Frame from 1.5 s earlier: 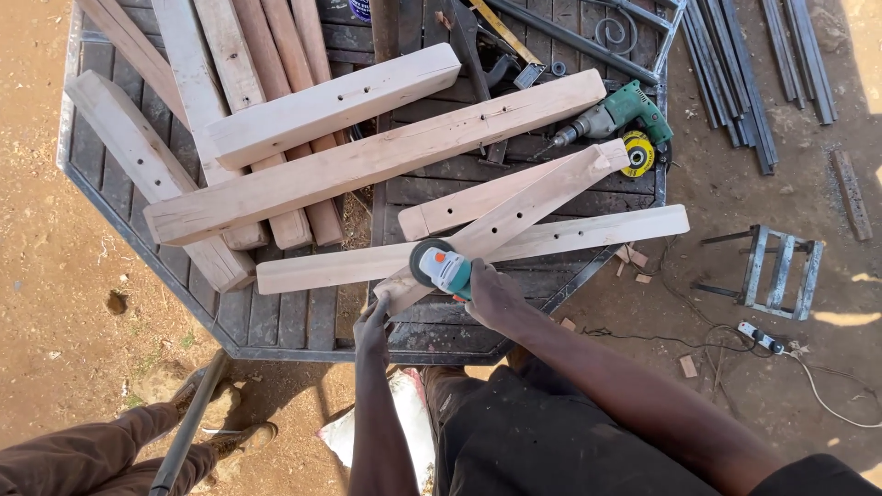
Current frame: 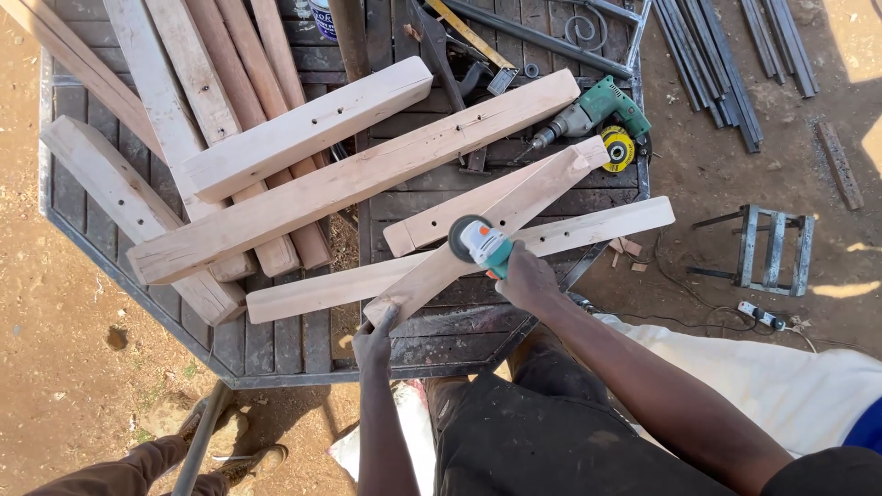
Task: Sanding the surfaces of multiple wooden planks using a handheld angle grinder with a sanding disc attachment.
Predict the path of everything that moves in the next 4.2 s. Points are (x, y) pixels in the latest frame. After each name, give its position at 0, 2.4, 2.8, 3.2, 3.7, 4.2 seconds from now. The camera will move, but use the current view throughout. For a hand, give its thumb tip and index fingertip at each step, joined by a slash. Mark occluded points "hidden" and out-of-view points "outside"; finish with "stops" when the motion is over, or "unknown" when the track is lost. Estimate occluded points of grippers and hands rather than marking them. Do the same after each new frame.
teal and white angle grinder: (489, 248) (582, 179) (555, 197) (570, 194) (571, 202) (596, 161)
right hand: (501, 280)/(514, 254) (580, 212)/(603, 192) (556, 234)/(574, 211) (572, 235)/(588, 210) (573, 238)/(594, 207) (590, 201)/(623, 176)

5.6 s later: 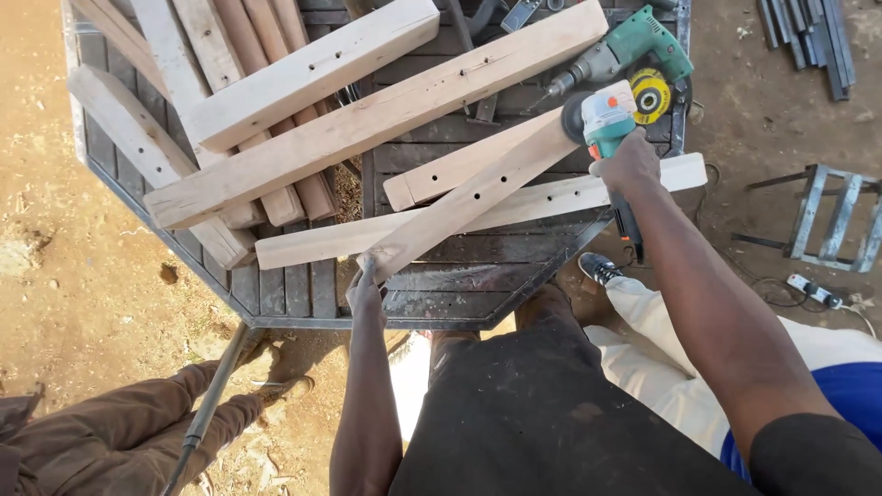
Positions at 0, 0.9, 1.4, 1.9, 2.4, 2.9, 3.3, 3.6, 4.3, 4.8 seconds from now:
teal and white angle grinder: (608, 127) (450, 232) (409, 249) (398, 264) (475, 203) (601, 137) (670, 119) (635, 147) (451, 215) (396, 231)
left hand: (373, 257)/(368, 264) (316, 283)/(370, 265) (309, 290)/(369, 265) (310, 295)/(370, 272) (366, 252)/(375, 266) (406, 245)/(388, 256) (391, 239)/(377, 261) (342, 242)/(358, 256) (349, 236)/(362, 229) (355, 235)/(365, 227)
right hand: (594, 167)/(638, 132) (469, 259)/(475, 235) (438, 270)/(436, 250) (430, 278)/(424, 257) (495, 231)/(499, 208) (592, 174)/(622, 149) (647, 160)/(684, 139) (621, 189)/(652, 159) (475, 246)/(478, 216) (434, 253)/(425, 220)

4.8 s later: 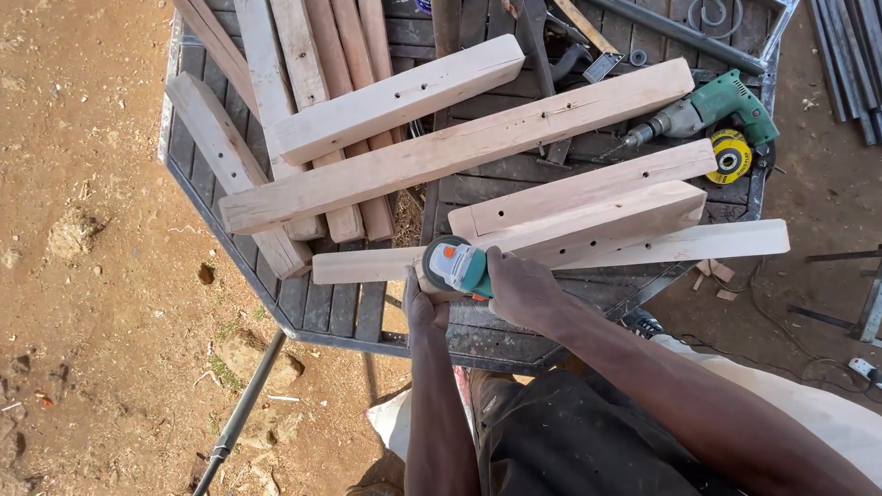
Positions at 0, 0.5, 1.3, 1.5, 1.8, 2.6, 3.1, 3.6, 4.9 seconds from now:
teal and white angle grinder: (464, 269) (516, 257) (747, 199) (711, 214) (604, 250) (730, 204) (785, 210) (688, 254) (486, 309)
wooden plank with drilled holes: (562, 234) (559, 238) (548, 243) (541, 251) (553, 247) (551, 247) (541, 241) (554, 234) (547, 223)
left hand: (411, 266)/(422, 258) (404, 266)/(412, 260) (401, 266)/(414, 257) (406, 267)/(416, 259) (416, 274)/(418, 269) (426, 281)/(426, 279) (416, 287)/(420, 286) (435, 291)/(440, 300) (425, 284)/(445, 292)
right hand: (501, 296)/(495, 260) (544, 287)/(543, 259) (731, 246)/(773, 211) (707, 259)/(735, 223) (622, 287)/(629, 257) (732, 245)/(755, 219) (763, 252)/(794, 229) (678, 303)/(707, 261) (515, 338)/(515, 310)

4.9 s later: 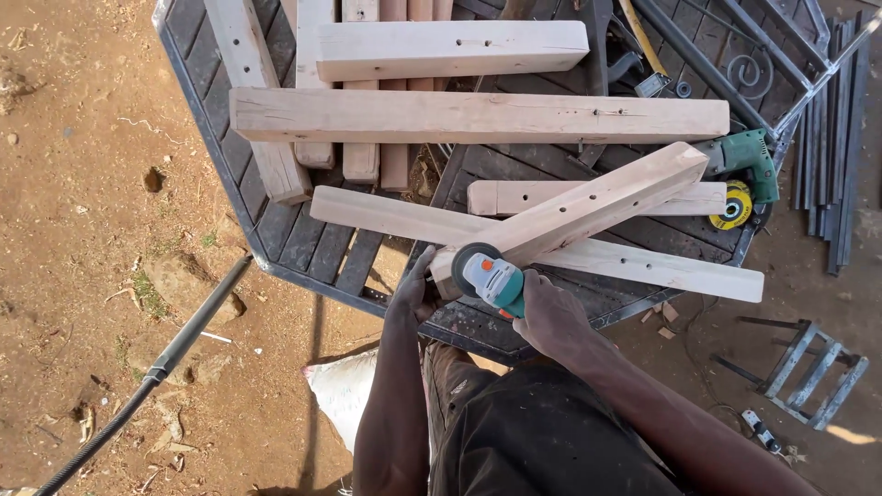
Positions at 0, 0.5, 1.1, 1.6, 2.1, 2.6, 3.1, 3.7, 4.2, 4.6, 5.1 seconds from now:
teal and white angle grinder: (499, 282) (642, 224) (800, 170) (674, 206) (500, 283) (576, 249) (758, 174) (760, 219) (701, 253) (655, 263) (567, 236)
wooden plank with drilled holes: (575, 215) (569, 220) (554, 224) (574, 214) (574, 211) (562, 221) (559, 223) (543, 219) (556, 205) (540, 222) (545, 218)
left hand: (434, 243)/(449, 258) (434, 254)/(433, 260) (429, 255)/(435, 266) (437, 245)/(446, 261) (437, 248)/(448, 258) (430, 257)/(428, 260) (432, 253)/(435, 265) (421, 252)/(431, 267) (456, 253)/(438, 259) (438, 258)/(421, 264) (440, 243)/(425, 252)
right hand: (522, 317)/(527, 290) (643, 263)/(666, 237) (768, 208)/(808, 192) (672, 249)/(698, 218) (529, 314)/(529, 284) (593, 286)/(606, 248) (736, 216)/(779, 193) (732, 259)/(765, 238) (678, 293)/(707, 265) (648, 305)/(673, 270) (572, 274)/(592, 243)

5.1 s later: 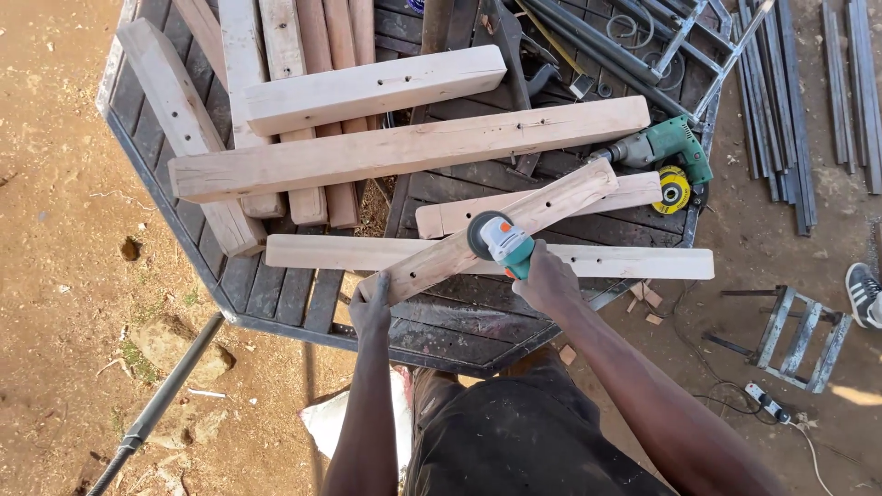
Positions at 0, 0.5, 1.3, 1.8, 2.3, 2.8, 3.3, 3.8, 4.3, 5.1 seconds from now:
teal and white angle grinder: (509, 245) (503, 245) (514, 239) (543, 225) (618, 218) (562, 224) (635, 219) (613, 210) (575, 219) (569, 210)
right hand: (519, 281)/(534, 248) (516, 282)/(531, 252) (525, 274)/(543, 244) (549, 258)/(567, 237) (601, 253)/(636, 237) (563, 259)/(585, 237) (619, 253)/(650, 241) (603, 247)/(630, 230) (576, 253)/(596, 233) (571, 248)/(593, 224)

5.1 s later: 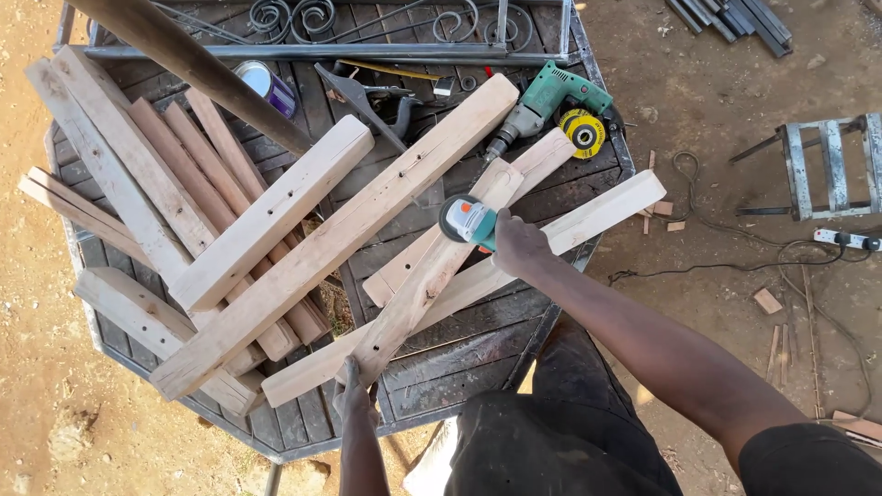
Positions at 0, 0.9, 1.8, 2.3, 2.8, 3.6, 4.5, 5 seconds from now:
teal and white angle grinder: (475, 225) (483, 231) (439, 275) (416, 322) (456, 274) (381, 358) (371, 367) (364, 370)
left hand: (350, 358)/(352, 363) (350, 356)/(353, 362) (353, 352)/(352, 366) (340, 372)/(357, 370) (346, 370)/(361, 367) (361, 379)/(365, 368) stops
right hand: (496, 257)/(505, 223) (502, 263)/(510, 234) (462, 304)/(467, 274) (443, 343)/(443, 315) (471, 310)/(487, 266) (411, 381)/(408, 349) (398, 392)/(394, 353) (391, 393)/(387, 355)

